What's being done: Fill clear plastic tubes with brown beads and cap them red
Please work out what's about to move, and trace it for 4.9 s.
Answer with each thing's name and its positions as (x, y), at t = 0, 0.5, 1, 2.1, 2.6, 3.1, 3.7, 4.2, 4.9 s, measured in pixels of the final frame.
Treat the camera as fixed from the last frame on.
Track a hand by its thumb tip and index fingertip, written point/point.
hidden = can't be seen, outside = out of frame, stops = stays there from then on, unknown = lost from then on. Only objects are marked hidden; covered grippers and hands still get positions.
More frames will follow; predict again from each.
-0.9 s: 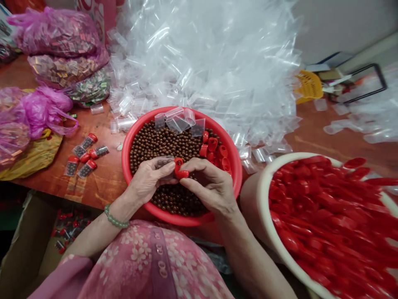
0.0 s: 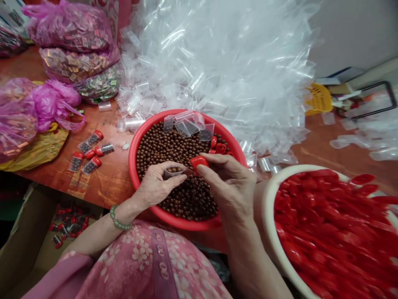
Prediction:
clear plastic tube: (175, 172) (177, 179) (179, 181) (183, 181) (182, 182) (183, 179) (185, 175) (182, 175) (180, 174)
red cap: (198, 163) (189, 172) (185, 174) (188, 174) (190, 175) (188, 173) (189, 170) (188, 168) (185, 167)
left hand: (189, 178)/(191, 174) (199, 188)/(192, 186) (201, 193)/(186, 193) (207, 193)/(194, 197) (205, 195)/(187, 196) (206, 188)/(198, 191) (208, 184)/(194, 191) (210, 187)/(191, 188) (201, 177)/(188, 188)
right hand: (196, 167)/(197, 157) (191, 176)/(185, 168) (187, 179)/(185, 174) (176, 194)/(182, 167) (188, 181)/(185, 174) (175, 189)/(184, 161) (182, 190)/(183, 163) (189, 171)/(187, 165) (172, 184)/(180, 159)

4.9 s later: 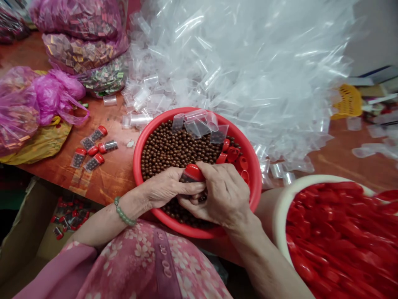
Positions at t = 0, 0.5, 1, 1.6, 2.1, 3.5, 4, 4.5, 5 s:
clear plastic tube: (189, 179) (193, 189) (127, 173) (72, 160) stops
red cap: (194, 172) (194, 176) (125, 164) (65, 154) stops
clear plastic tube: hidden hidden hidden hidden hidden (187, 160) (197, 173) (183, 164) (183, 166)
clear plastic tube: hidden hidden hidden hidden (140, 118) (171, 136) (164, 139) stops
left hand: (215, 187)/(197, 195) (194, 166)/(198, 182) (121, 148)/(126, 162) (147, 154)/(149, 143) (136, 124)/(141, 118) (165, 147)/(169, 131) (188, 176)/(201, 164) (190, 172)/(195, 165) (191, 171)/(193, 164)
right hand: (179, 189)/(191, 164) (177, 188)/(192, 165) (185, 185)/(188, 164) (222, 160)/(223, 158) (211, 159)/(211, 158) (184, 162)/(183, 161) (189, 162)/(193, 167) (217, 158)/(212, 161) (213, 148)/(217, 148)

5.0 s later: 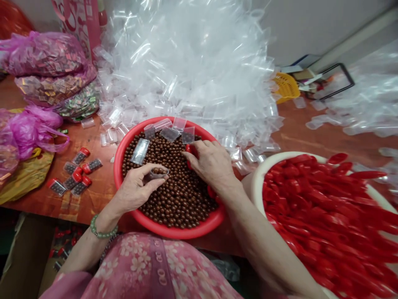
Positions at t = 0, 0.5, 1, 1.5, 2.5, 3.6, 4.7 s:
clear plastic tube: (158, 174) (154, 173) (149, 171) (150, 172) (145, 172) (154, 177) (154, 174)
red cap: hidden hidden (189, 158) (176, 160) (159, 172) (170, 172) (164, 163)
red cap: hidden hidden (180, 155) (177, 155) (171, 154) (177, 156) (177, 156)
left hand: (165, 178)/(167, 171) (164, 184)/(165, 169) (163, 179)/(160, 168) (165, 178)/(162, 172) (167, 178)/(154, 171) (167, 186)/(159, 177) (166, 184)/(160, 178)
right hand: (186, 151)/(190, 150) (183, 151)/(183, 148) (194, 150)/(191, 149) (176, 164)/(176, 159) (161, 164)/(170, 151) (168, 174)/(164, 167) (167, 167)/(164, 159)

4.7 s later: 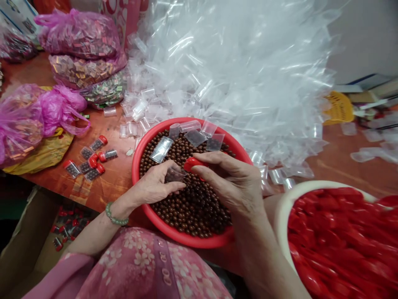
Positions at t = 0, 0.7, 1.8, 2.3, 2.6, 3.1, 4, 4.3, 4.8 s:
clear plastic tube: (175, 174) (172, 177) (173, 207) (109, 182) (93, 177) stops
red cap: (192, 164) (176, 167) (175, 193) (117, 178) (102, 174) stops
clear plastic tube: (162, 149) (162, 149) (162, 149) (158, 149) (164, 158) (166, 166) hidden hidden (178, 168)
right hand: (194, 169)/(194, 159) (160, 197)/(173, 160) (165, 201)/(163, 185) (163, 153)/(150, 153) (162, 162)/(158, 155) (166, 179)/(162, 168) (190, 184)/(185, 184) (187, 182)/(184, 173) (180, 181)/(180, 168)

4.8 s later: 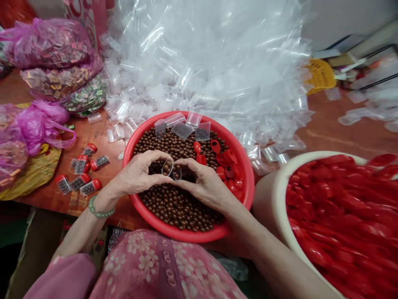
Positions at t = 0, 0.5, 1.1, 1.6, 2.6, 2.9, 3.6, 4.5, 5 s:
clear plastic tube: (167, 168) (164, 165) (157, 171) (159, 170) (162, 169) (162, 169) (166, 177) (161, 189) (158, 195)
red cap: hidden hidden (201, 160) (206, 157) (183, 163) (190, 164) (168, 168) (168, 168) hidden
left hand: (174, 179)/(174, 163) (172, 175)/(174, 162) (160, 179)/(169, 157) (161, 175)/(169, 155) (182, 167)/(181, 160) (183, 173)/(176, 161) (182, 184)/(175, 156) (174, 173)/(185, 180) (159, 176)/(172, 168)
right hand: (173, 180)/(171, 166) (168, 179)/(163, 170) (198, 166)/(194, 156) (200, 159)/(203, 154) (181, 171)/(186, 155) (188, 169)/(195, 161) (167, 174)/(169, 173) (163, 193)/(156, 166) (154, 204)/(145, 175)

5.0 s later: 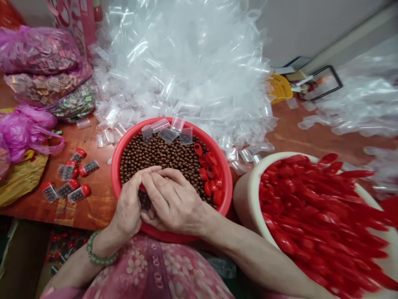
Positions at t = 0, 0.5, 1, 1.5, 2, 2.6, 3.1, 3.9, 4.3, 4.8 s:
clear plastic tube: (145, 199) (127, 190) (112, 182) (101, 176) stops
clear plastic tube: hidden (156, 177) (156, 175) (155, 177) (151, 182) (152, 178) (151, 179) (137, 185) (138, 193) (143, 191)
left hand: (145, 180)/(156, 172) (83, 163)/(84, 159) (123, 173)/(124, 160) (145, 177)/(148, 163) (160, 189)/(164, 173) (158, 185)/(162, 169) (158, 187)/(159, 178) (142, 203)/(144, 171) (148, 204)/(148, 186) (157, 199)/(151, 186)
right hand: (140, 207)/(130, 180) (170, 189)/(165, 167) (158, 180)/(156, 164) (158, 181)/(159, 170) (158, 194)/(157, 182) (160, 187)/(158, 177) (160, 185)/(166, 183) (195, 179)/(197, 179) (192, 176)/(191, 179) (196, 180)/(196, 173)

